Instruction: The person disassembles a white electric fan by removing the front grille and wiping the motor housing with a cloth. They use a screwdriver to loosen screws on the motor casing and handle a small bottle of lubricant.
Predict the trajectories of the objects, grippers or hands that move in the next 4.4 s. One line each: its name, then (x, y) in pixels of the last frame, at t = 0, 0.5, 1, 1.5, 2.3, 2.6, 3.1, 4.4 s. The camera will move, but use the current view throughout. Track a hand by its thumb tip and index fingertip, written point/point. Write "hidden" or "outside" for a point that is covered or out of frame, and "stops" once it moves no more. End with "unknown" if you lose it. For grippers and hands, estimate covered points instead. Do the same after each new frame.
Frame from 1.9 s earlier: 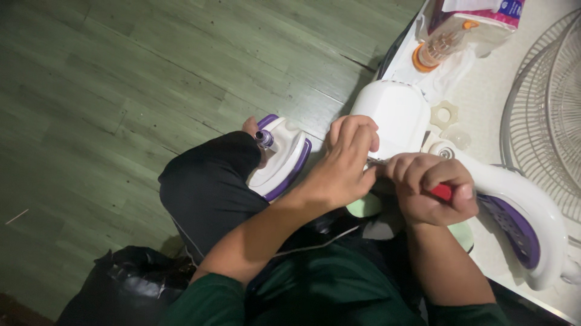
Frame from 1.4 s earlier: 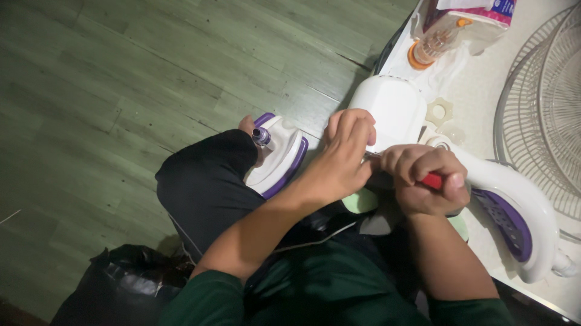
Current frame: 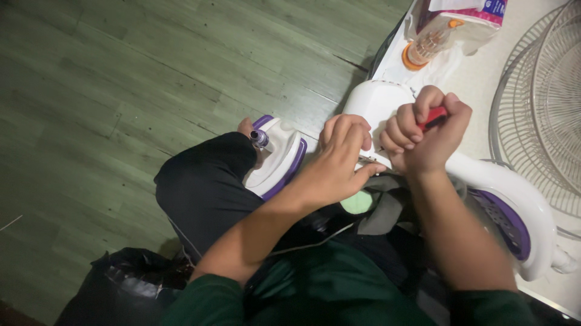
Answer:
red-handled screwdriver: (430, 118) (438, 140) (443, 146) (429, 154) (435, 153) (429, 135) (420, 140) (439, 161)
white fan motor housing with neck: (379, 113) (383, 115) (385, 116) (382, 114) (382, 113) (379, 111) (379, 112) (390, 129)
left hand: (382, 170)/(365, 144) (378, 169)/(366, 143) (375, 171)/(367, 145) (367, 167)/(365, 142) (370, 165)/(365, 140) (373, 168)/(368, 142) (367, 167)/(365, 145) (375, 170)/(374, 151)
right hand: (451, 93)/(426, 122) (466, 118)/(434, 143) (471, 124)/(436, 148) (461, 139)/(425, 162) (465, 135)/(432, 153) (452, 110)/(427, 135) (442, 115)/(414, 142) (479, 161)/(452, 159)

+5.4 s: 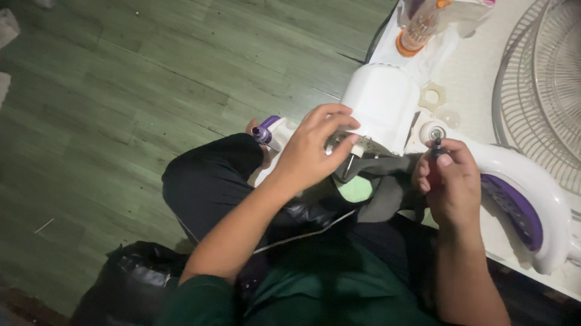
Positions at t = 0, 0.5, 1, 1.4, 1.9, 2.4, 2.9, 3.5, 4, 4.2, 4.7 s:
red-handled screwdriver: (437, 158) (419, 159) (422, 160) (421, 160) (421, 166) (420, 164) (419, 162) (413, 147) (395, 153) (391, 147) (393, 137)
left hand: (354, 140)/(353, 128) (365, 141)/(361, 125) (371, 141)/(363, 125) (370, 143)/(362, 128) (368, 142)/(361, 124) (368, 142)/(361, 124) (369, 141)/(363, 123) (368, 144)/(364, 128) (363, 148)/(361, 131) (352, 145)/(351, 127) (352, 139)/(351, 124)
right hand: (442, 156)/(435, 145) (420, 161)/(421, 148) (419, 162)/(425, 150) (420, 161)/(426, 148) (427, 155)/(427, 144) (427, 153)/(423, 143) (423, 152)/(421, 141) (409, 152)/(412, 139) (382, 161)/(390, 138) (376, 154)/(387, 137) (377, 147)/(386, 132)

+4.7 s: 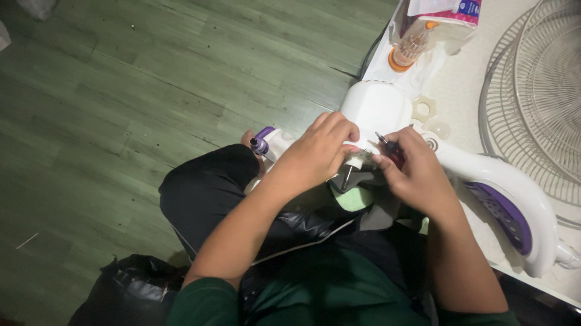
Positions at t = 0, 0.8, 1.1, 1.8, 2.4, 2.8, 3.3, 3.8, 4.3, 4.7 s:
red-handled screwdriver: (392, 149) (389, 151) (390, 151) (392, 150) (398, 119) (383, 125) (385, 123) (386, 130) (395, 135) (394, 135)
white fan motor housing with neck: (377, 117) (376, 118) (377, 118) (378, 120) (371, 121) (378, 127) (380, 129) (387, 137) stops
left hand: (354, 150)/(354, 136) (358, 166)/(355, 143) (367, 160)/(363, 139) (367, 165)/(359, 140) (368, 162)/(359, 139) (374, 164)/(366, 142) (376, 160)/(368, 139) (380, 167)/(374, 145) (379, 164)/(372, 137) (374, 167)/(373, 141)
right hand: (377, 158)/(385, 144) (378, 164)/(385, 149) (378, 163)/(384, 145) (408, 157)/(391, 145) (380, 133)/(384, 117) (358, 92)/(370, 90) (367, 84)/(379, 83) (367, 93)/(376, 91) (389, 97)/(401, 100) (383, 99)/(395, 101)

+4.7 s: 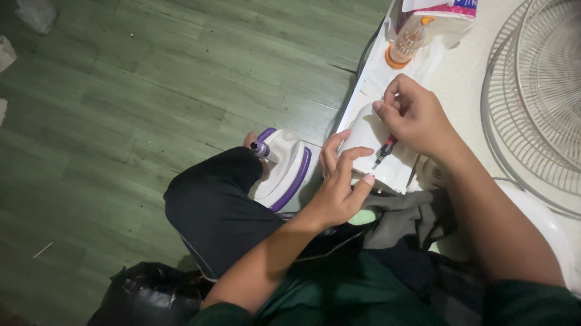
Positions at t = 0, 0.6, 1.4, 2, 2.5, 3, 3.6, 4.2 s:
red-handled screwdriver: (389, 144) (390, 150) (401, 153) (392, 147) (388, 163) (391, 148) (384, 162) (385, 153)
left hand: (370, 178)/(368, 151) (372, 183)/(369, 156) (367, 181)/(366, 154) (368, 182)/(367, 156) (367, 182)/(364, 156) (365, 181)/(364, 156) (363, 180)/(362, 154) (364, 178)/(356, 158)
right hand: (376, 107)/(389, 108) (383, 107)/(394, 107) (402, 124)/(415, 123) (379, 139)/(401, 143) (384, 149)/(399, 152) (379, 136)/(402, 141) (381, 147)/(397, 151) (382, 150)/(383, 145)

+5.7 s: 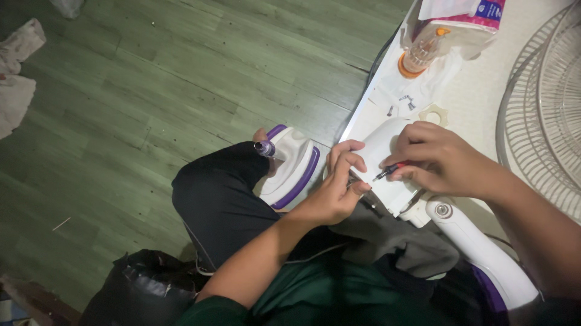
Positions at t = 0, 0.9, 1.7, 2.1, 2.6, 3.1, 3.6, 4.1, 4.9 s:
red-handled screwdriver: (393, 168) (406, 179) (383, 137) (383, 137) (378, 143) (380, 142) (383, 138) (376, 148) (389, 137)
white fan motor housing with neck: (392, 165) (402, 180) (372, 143) (368, 144) (369, 140) (371, 142) (372, 141) (373, 137) (383, 143)
left hand: (369, 186)/(362, 167) (376, 195)/(373, 167) (360, 153)/(347, 130) (359, 158)/(347, 129) (359, 158)/(346, 131) stops
right hand: (397, 179)/(385, 166) (411, 191)/(407, 175) (388, 146)/(378, 130) (386, 148)/(375, 132) (389, 152)/(377, 135) (388, 151)/(379, 135) (388, 147)/(376, 134) (391, 156)/(375, 140) (394, 149)/(388, 133)

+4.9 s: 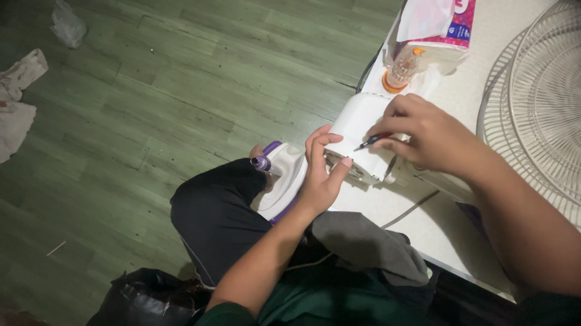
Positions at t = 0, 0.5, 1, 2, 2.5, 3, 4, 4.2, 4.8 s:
red-handled screwdriver: (374, 139) (440, 86) (424, 112) (451, 112) stops
white fan motor housing with neck: (365, 136) (386, 144) (368, 152) stops
clear bottle-shaped case with orange ends: (402, 71) (402, 71) (389, 70) (375, 116) (374, 144) (368, 130) (384, 117) (384, 121) (369, 115)
left hand: (348, 162)/(338, 138) (373, 118)/(370, 94) (394, 71)/(401, 48) (369, 113)/(356, 88) (378, 119)/(379, 123) (365, 102)/(366, 103) (372, 120)/(374, 77) (379, 122)/(378, 86) (374, 115)/(360, 83)
right hand: (379, 150)/(373, 135) (444, 87)/(444, 89) (425, 121)/(427, 111) (397, 121)/(370, 122) (371, 178)/(361, 156) (362, 155)/(366, 114) (401, 129)/(375, 103) (415, 123)/(371, 102) (374, 149)/(367, 111)

